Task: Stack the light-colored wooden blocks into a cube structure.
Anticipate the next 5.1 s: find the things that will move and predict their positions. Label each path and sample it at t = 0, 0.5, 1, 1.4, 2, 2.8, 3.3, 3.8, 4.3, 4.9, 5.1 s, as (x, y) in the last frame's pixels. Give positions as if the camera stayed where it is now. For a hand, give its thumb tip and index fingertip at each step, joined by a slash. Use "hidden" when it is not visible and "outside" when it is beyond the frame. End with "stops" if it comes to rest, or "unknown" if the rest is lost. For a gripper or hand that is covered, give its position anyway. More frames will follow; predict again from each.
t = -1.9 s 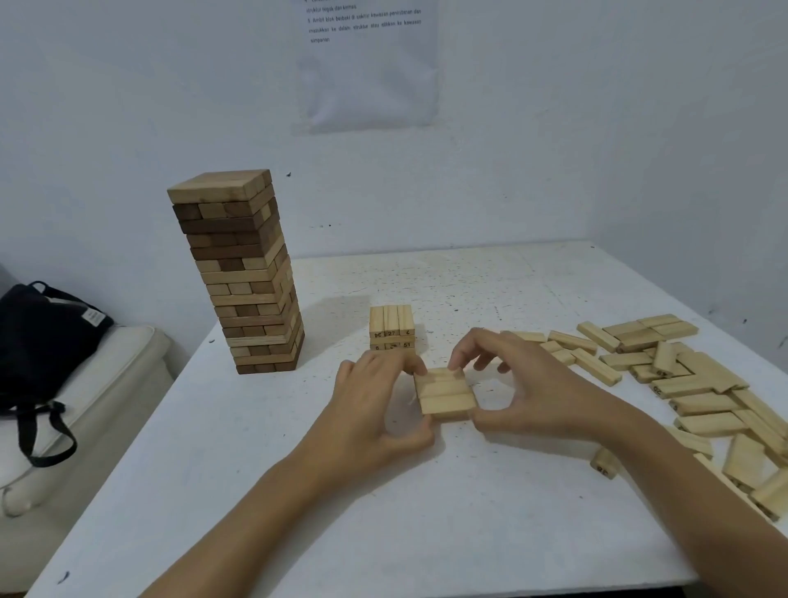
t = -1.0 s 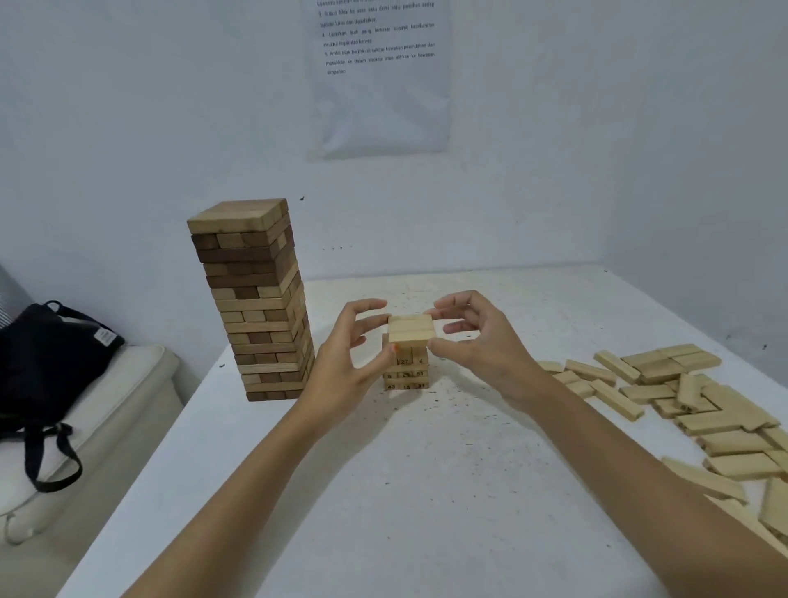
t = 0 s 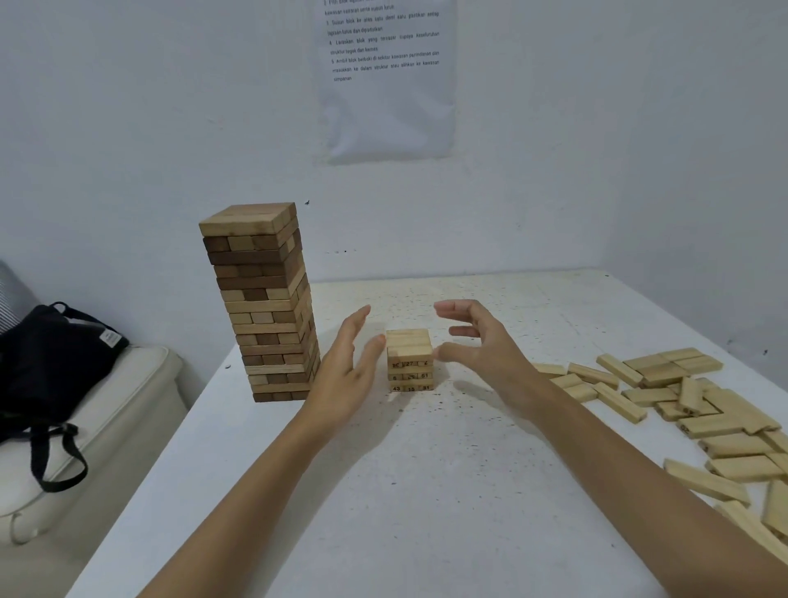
light wooden block: hidden hidden hidden hidden (594, 433) (594, 433) (594, 433) (594, 433) (594, 433) (614, 448) (618, 411)
light wooden block: hidden hidden hidden hidden (697, 479) (697, 479) (697, 479) (697, 479) (697, 479) (715, 482) (735, 433)
left hand: (381, 334)/(371, 300) (383, 325)/(420, 340) (382, 325)/(410, 327) (387, 330)/(420, 338) (385, 325)/(423, 331) (383, 323)/(415, 332) (385, 322)/(416, 332) (384, 323)/(428, 319) (510, 380)/(526, 359) (623, 445)/(625, 441) (635, 413)/(653, 403)
right hand: (430, 349)/(434, 305) (407, 376)/(406, 312) (407, 373)/(408, 313) (418, 341)/(417, 298) (434, 328)/(395, 340) (433, 325)/(401, 335) (430, 326)/(398, 337) (451, 319)/(429, 318) (567, 343)/(540, 330) (676, 472)/(659, 451) (695, 426)/(671, 397)

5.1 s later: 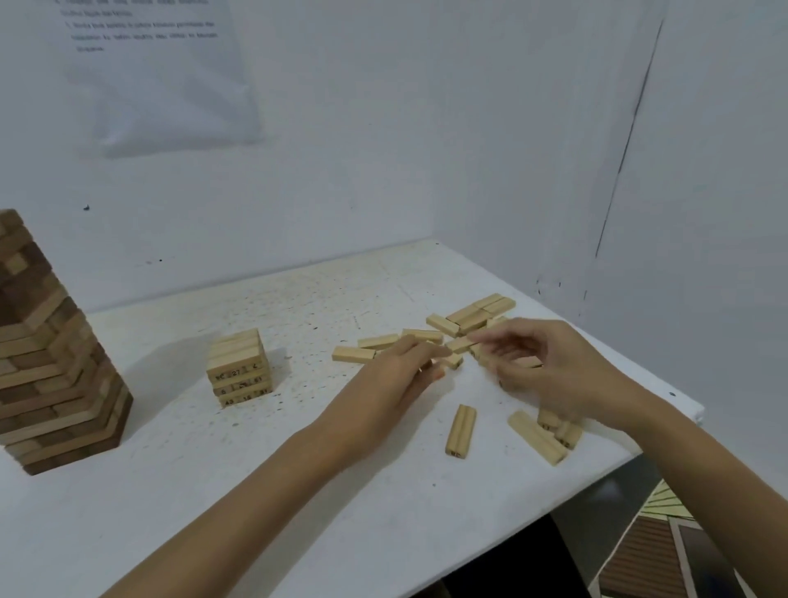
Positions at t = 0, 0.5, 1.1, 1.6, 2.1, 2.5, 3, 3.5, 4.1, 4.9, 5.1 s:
light wooden block: (428, 365) (448, 336) (393, 378) (282, 432) (267, 447) (263, 447) (267, 445) (267, 445) (266, 444) stops
light wooden block: hidden hidden (416, 325) (302, 425) (290, 438) (290, 438) (290, 438) (287, 439) stops
light wooden block: (499, 360) hidden hidden hidden (347, 402) (328, 406) (330, 422) (304, 432) stops
left hand: (440, 363)/(456, 349) (441, 327)/(456, 320) (389, 362)/(395, 348) (276, 409)/(285, 398) (254, 426)/(264, 412) (274, 453)/(275, 408) (289, 466)/(281, 407) (289, 466)/(281, 410) (287, 464)/(264, 414) stops
right hand: (486, 360)/(466, 341) (471, 321)/(460, 313) (413, 309)/(405, 298) (295, 406)/(297, 403) (321, 387)/(291, 388) (307, 423)/(300, 395) (304, 402)/(316, 399) (309, 462)/(276, 407) (299, 470)/(271, 387) (294, 466)/(268, 386) (293, 468)/(266, 386)

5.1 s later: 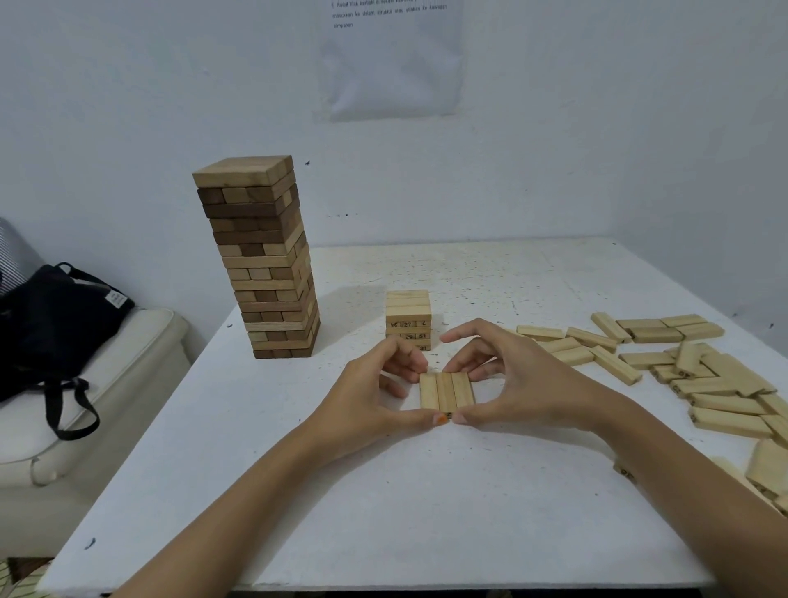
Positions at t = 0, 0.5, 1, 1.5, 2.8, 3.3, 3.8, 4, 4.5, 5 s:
light wooden block: (428, 392) (414, 314) (395, 291) (391, 298) stops
light wooden block: (446, 392) (432, 313) (410, 293) stops
light wooden block: (463, 391) (449, 312) (426, 291) (423, 297) stops
left hand: (446, 419)/(427, 368) (427, 334)/(412, 287) (407, 302)/(399, 263) (402, 309)/(393, 273) (381, 266)/(432, 256) unknown
right hand: (452, 422)/(438, 342) (442, 339)/(433, 285) (414, 306)/(408, 286) (409, 311)/(403, 292) (425, 282)/(407, 283) unknown

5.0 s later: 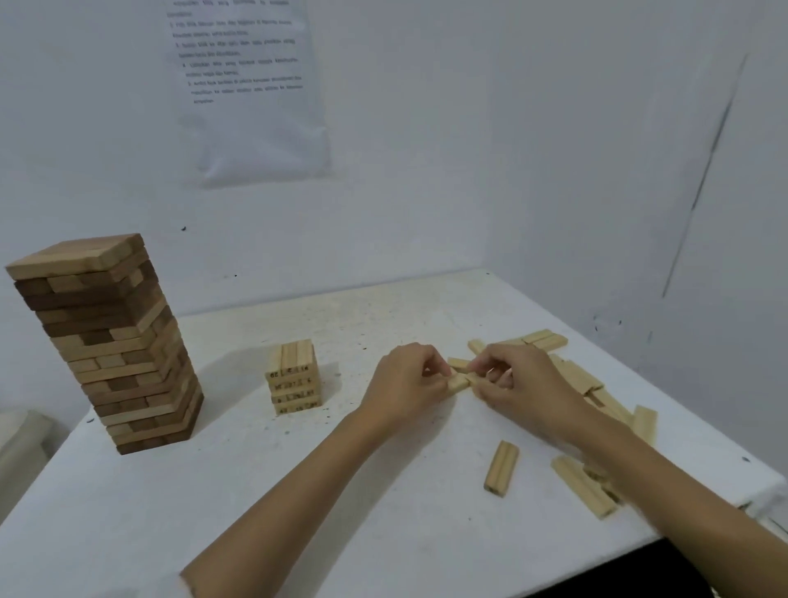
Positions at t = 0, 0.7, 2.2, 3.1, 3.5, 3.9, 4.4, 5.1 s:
light wooden block: (441, 376) (460, 387) (381, 418) (336, 443) (339, 444) (338, 448) (367, 454) (367, 453)
light wooden block: hidden hidden (403, 400) (358, 438) (358, 438) (353, 439) (363, 439) (364, 437)
light wooden block: (475, 381) (494, 355) (428, 379) (391, 430) (382, 430) (363, 432) (356, 425) (358, 425)
left hand: (452, 377)/(450, 376) (465, 386)/(467, 365) (385, 414)/(388, 389) (320, 423)/(326, 411) (327, 434)/(329, 418) (340, 440)/(330, 413) (319, 437)/(329, 410) (350, 454)/(339, 406)
right hand: (477, 388)/(470, 379) (495, 364)/(494, 346) (390, 396)/(392, 378) (376, 403)/(358, 404) (372, 407)/(373, 399) (333, 467)/(336, 389) (370, 454)/(343, 386) (376, 444)/(361, 386)

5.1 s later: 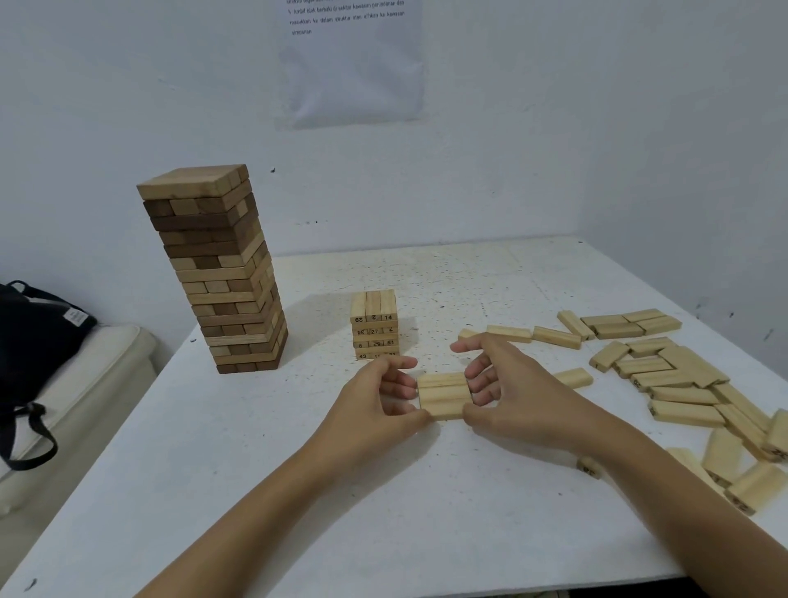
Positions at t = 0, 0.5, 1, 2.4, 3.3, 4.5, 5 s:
light wooden block: (447, 409) (447, 409) (447, 409) (370, 286) (373, 304) stops
light wooden block: (445, 393) (444, 393) (444, 393) (370, 277) (373, 295) stops
light wooden block: (442, 380) (442, 379) (442, 379) (371, 268) (373, 287) stops
left hand: (430, 407)/(422, 359) (429, 397)/(419, 351) (442, 420)/(436, 393) (348, 290)/(349, 259) (335, 277)/(331, 260) (343, 268)/(377, 281) (345, 272)/(378, 283)
right hand: (457, 402)/(445, 342) (459, 395)/(450, 345) (457, 413)/(446, 391) (379, 294)/(386, 255) (403, 279)/(395, 255) (395, 281)/(357, 297) (395, 281)/(360, 294)

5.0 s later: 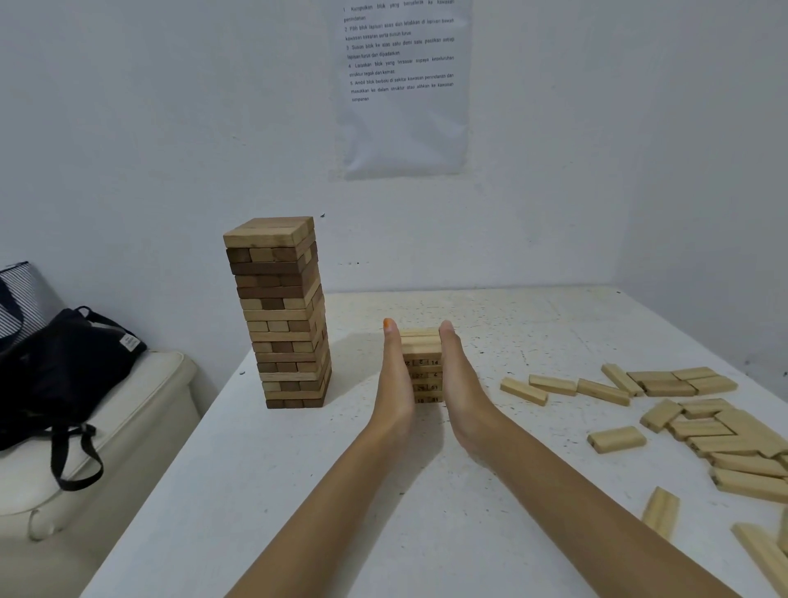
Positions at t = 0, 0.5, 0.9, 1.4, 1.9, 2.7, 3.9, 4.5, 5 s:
light wooden block: (617, 439) (617, 439) (617, 439) (628, 434) (671, 422) (635, 378) (502, 432) (449, 454) (450, 453)
light wooden block: hidden hidden hidden hidden hidden (669, 380) (535, 409) (477, 453) (476, 453)
light wooden block: hidden hidden hidden hidden hidden hidden (551, 391) (498, 420) (496, 452)
left hand: (399, 318)/(432, 331) (376, 309)/(382, 302) (527, 342)/(518, 293) (637, 438)/(643, 418) (690, 439)/(686, 415) (634, 358)/(645, 348) (504, 419)/(509, 404) (447, 435)/(450, 426) (468, 477)/(463, 427)
right hand: (442, 327)/(407, 338) (482, 309)/(470, 315) (593, 345)/(570, 323) (752, 460)/(733, 452) (742, 468)/(724, 453) (679, 373)/(654, 359) (523, 391)/(524, 385) (462, 427)/(467, 426) (491, 428)/(487, 426)

